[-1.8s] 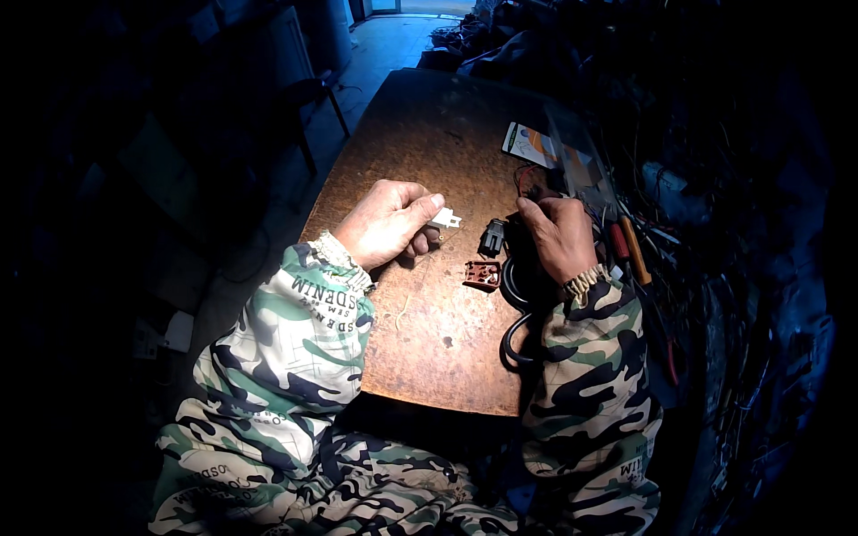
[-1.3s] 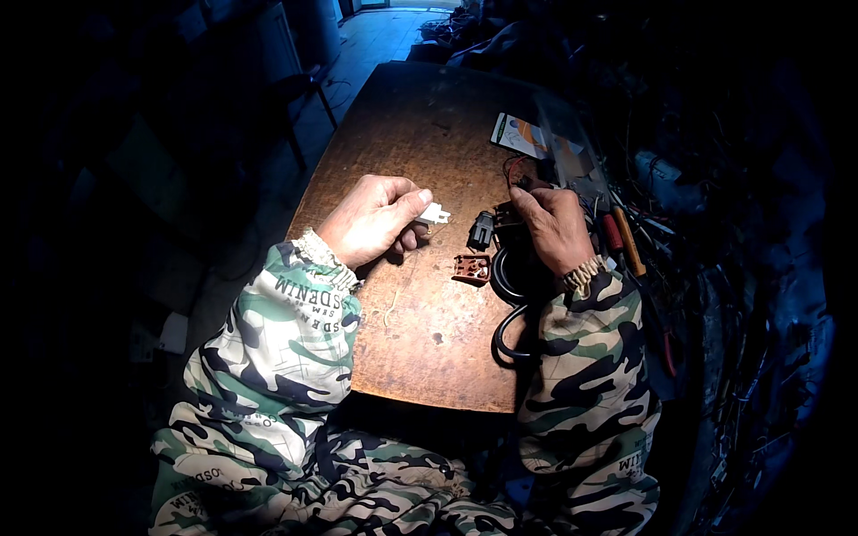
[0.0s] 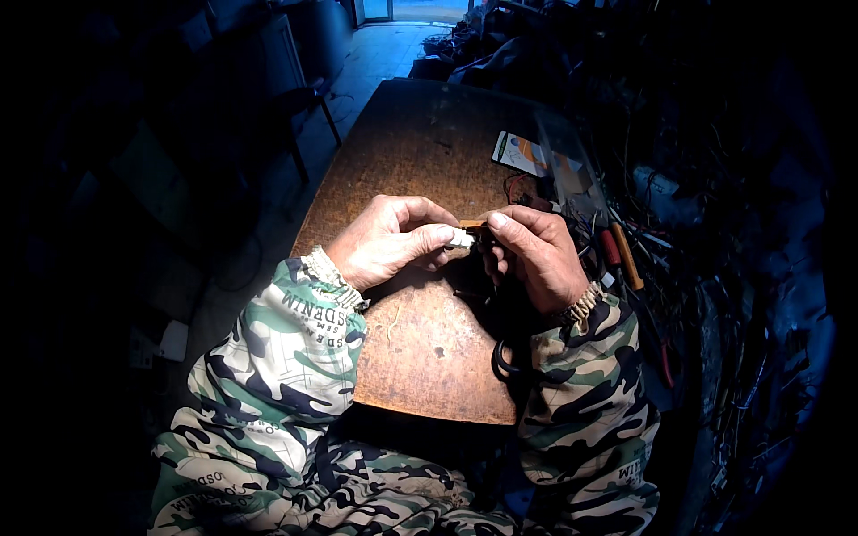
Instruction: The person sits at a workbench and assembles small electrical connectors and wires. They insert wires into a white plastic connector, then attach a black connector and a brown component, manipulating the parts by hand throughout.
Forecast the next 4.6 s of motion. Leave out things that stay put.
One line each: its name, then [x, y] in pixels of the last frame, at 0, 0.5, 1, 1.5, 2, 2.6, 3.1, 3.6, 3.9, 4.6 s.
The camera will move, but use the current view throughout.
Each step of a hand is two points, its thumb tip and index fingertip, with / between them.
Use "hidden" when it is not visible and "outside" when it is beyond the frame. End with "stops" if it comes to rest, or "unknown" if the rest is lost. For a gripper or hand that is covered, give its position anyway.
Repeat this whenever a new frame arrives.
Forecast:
white plastic connector: [460, 239] [450, 232] [444, 221] [450, 216] [451, 212] [448, 211] [447, 207] [423, 216] [427, 229] [420, 225]
orange-brown plug housing half: [475, 225] [470, 229] [466, 222] [468, 217] [467, 214] [462, 211] [462, 209] [508, 198] [502, 222] [521, 238]
left hand: [452, 229]/[456, 228] [451, 231]/[453, 216] [455, 240]/[453, 206] [460, 237]/[461, 203] [460, 234]/[463, 200] [455, 232]/[460, 199] [455, 225]/[455, 195] [435, 224]/[422, 216] [434, 237]/[419, 235] [430, 228]/[419, 221]
right hand: [493, 216]/[479, 231] [489, 229]/[474, 217] [479, 248]/[475, 214] [485, 245]/[484, 210] [482, 243]/[480, 202] [477, 241]/[473, 198] [475, 235]/[472, 196] [522, 195]/[524, 201] [517, 200]/[529, 218] [517, 199]/[528, 230]

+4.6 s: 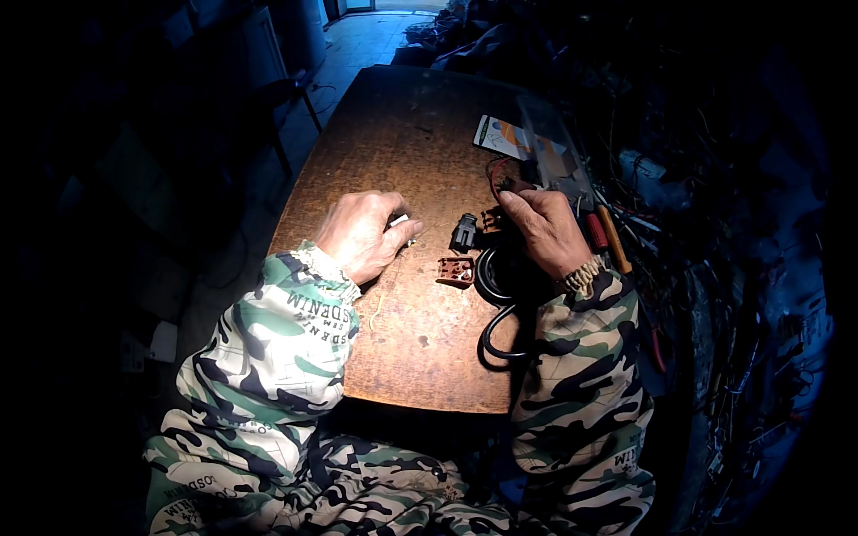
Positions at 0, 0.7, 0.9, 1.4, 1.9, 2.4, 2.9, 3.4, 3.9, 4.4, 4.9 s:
white plastic connector: [402, 224] [402, 222] [402, 222] [400, 227] [400, 236] [385, 249] [385, 265] [385, 276] [379, 284] [383, 287] [380, 291]
left hand: [413, 226]/[401, 219] [393, 198]/[391, 195] [379, 179]/[385, 173] [381, 238]/[403, 201] [390, 244]/[394, 223] [378, 257]/[378, 236] [377, 275]/[378, 254] [376, 285]/[375, 264] [371, 291]/[371, 273] [376, 296]/[373, 276] [376, 299]/[374, 278]
right hand: [504, 193]/[516, 225] [496, 194]/[514, 215] [497, 197]/[514, 216] [494, 201]/[510, 221] [648, 173]/[632, 183] [614, 226]/[614, 228] [560, 260]/[568, 253] [565, 270]/[572, 264] [576, 277]/[580, 276] stops

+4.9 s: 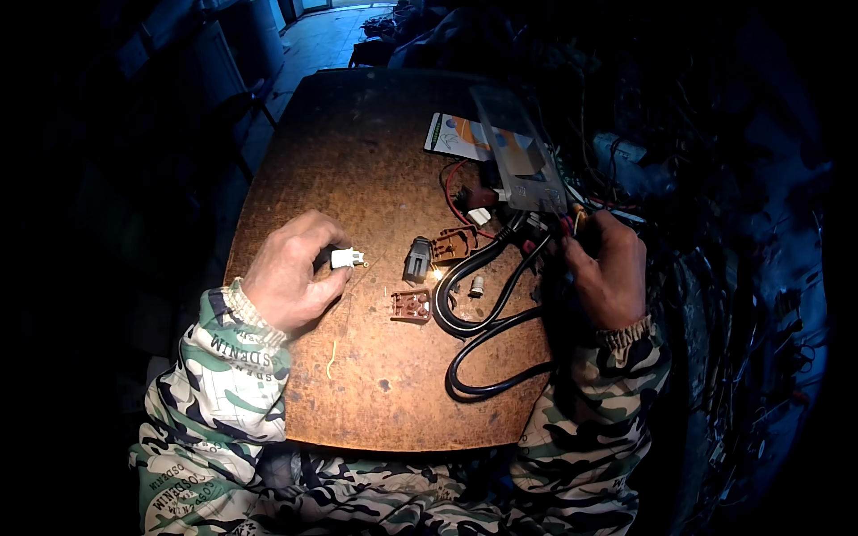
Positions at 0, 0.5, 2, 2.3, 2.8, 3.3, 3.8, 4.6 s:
white plastic connector: [346, 259] [356, 253] [363, 227] [363, 223] hidden hidden hidden hidden
reddish-brown plug housing half: [410, 306] [410, 306] [444, 232] [442, 229] [423, 224] [382, 202] [395, 220] [401, 254]
left hand: [341, 267]/[339, 246] [372, 268]/[366, 231] [353, 238]/[356, 206] [354, 234]/[355, 211] [412, 258]/[407, 211] [376, 220]/[375, 198] [383, 222]/[382, 205] [389, 240]/[393, 213]
right hand: [573, 238]/[584, 233] [574, 227]/[585, 233] [459, 237]/[455, 201] [460, 242]/[452, 203] [447, 239]/[451, 186] [508, 196]/[512, 180] [722, 224]/[711, 222] [583, 251]/[590, 246]

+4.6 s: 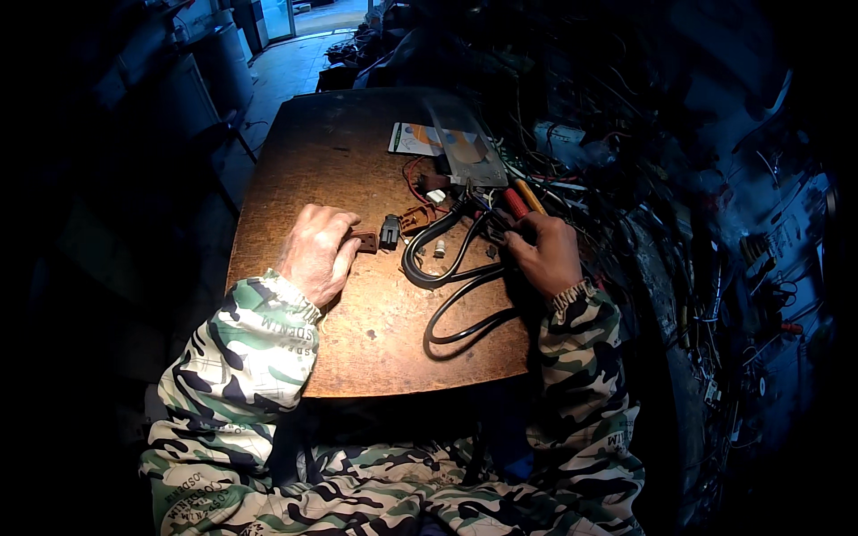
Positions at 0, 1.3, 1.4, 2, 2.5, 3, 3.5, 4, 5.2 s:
reddish-brown plug housing half: [363, 243] [329, 229] [329, 229] [329, 229] [329, 229] [329, 229] [329, 229] hidden hidden
small white ribbed cable sleeve: [440, 248] [349, 193] [350, 197] [350, 193] [358, 196] [359, 197] [362, 196] [354, 201] [366, 218]
black cable with brass terminals: [446, 279] [429, 346] [428, 349] [429, 352] [427, 347] [424, 346] [425, 342] [420, 340] [414, 340]
left hand: [351, 243]/[352, 220] [343, 191]/[356, 173] [344, 192]/[358, 176] [337, 188]/[355, 185] [362, 203]/[364, 175] [361, 208]/[365, 187] [362, 209]/[370, 187] [372, 213]/[373, 188] [380, 221]/[386, 203]
right hand: [510, 233]/[517, 230] [416, 196]/[417, 185] [415, 200]/[415, 189] [402, 216]/[396, 210] [398, 214]/[395, 207] [392, 217]/[389, 206] [395, 220]/[390, 205] [388, 222]/[384, 203] [398, 193]/[397, 184]

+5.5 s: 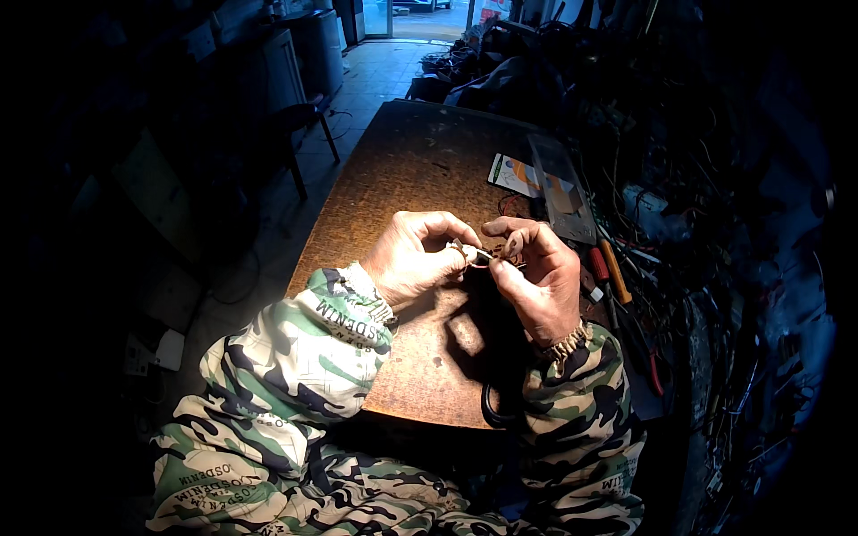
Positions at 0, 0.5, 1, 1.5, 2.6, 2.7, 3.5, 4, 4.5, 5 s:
small white ribbed cable sleeve: [466, 253] [466, 244] [483, 242] [486, 242] [476, 233] [474, 229] [482, 238] [479, 235] [485, 238] [489, 235]
black cable with brass terminals: [487, 393] [485, 387] [486, 385] [487, 383] [485, 384] [485, 383] [483, 378] [482, 381] [481, 383] [483, 372]
left hand: [472, 255]/[478, 245] [468, 248]/[477, 230] [467, 239]/[470, 223] [466, 232]/[475, 229] [458, 221]/[468, 219] [455, 218]/[464, 216] [468, 236]/[472, 222] [462, 222]/[471, 222] [463, 213]/[465, 209] [471, 220]/[454, 200]
right hand: [496, 265]/[508, 253] [502, 252]/[503, 239] [492, 255]/[491, 245] [504, 244]/[510, 226] [496, 244]/[498, 237] [497, 244]/[498, 237] [490, 247]/[488, 242] [480, 250]/[488, 231] [492, 252]/[501, 237] [490, 246]/[495, 233]

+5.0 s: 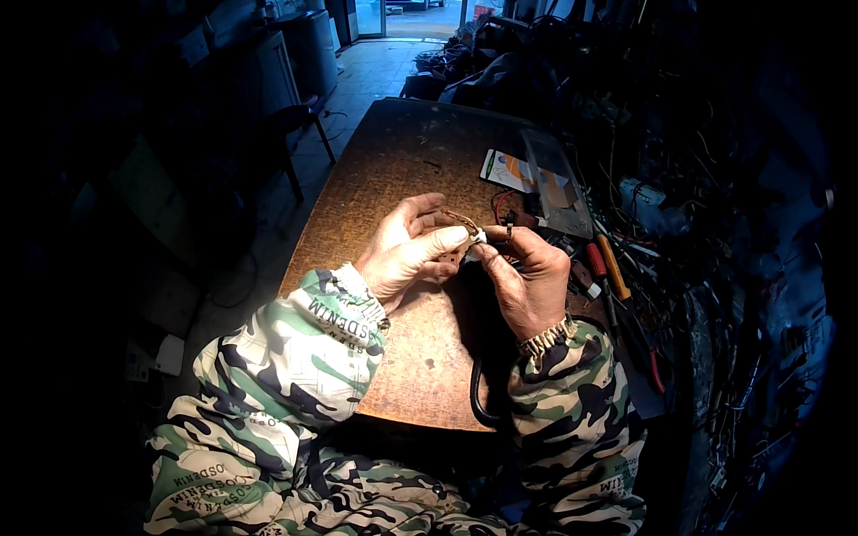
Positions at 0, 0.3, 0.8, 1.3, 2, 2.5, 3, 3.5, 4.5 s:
small white ribbed cable sleeve: [479, 237] [464, 237] [467, 239] [460, 231] [467, 244] [466, 239] [465, 237] [461, 234] [465, 225]
left hand: [459, 222]/[443, 203] [451, 224]/[454, 224] [456, 230]/[465, 221] [446, 224]/[455, 216] [463, 246]/[463, 227] [455, 239]/[457, 213] [448, 229]/[458, 220] [442, 222]/[451, 216] [440, 207]/[446, 201]
right hand: [480, 248]/[484, 235] [478, 246]/[480, 229] [490, 241]/[489, 227] [491, 249]/[494, 247] [481, 254]/[478, 258] [476, 247]/[476, 249] [463, 257]/[478, 238] [475, 252]/[476, 245] [475, 250]/[478, 241]

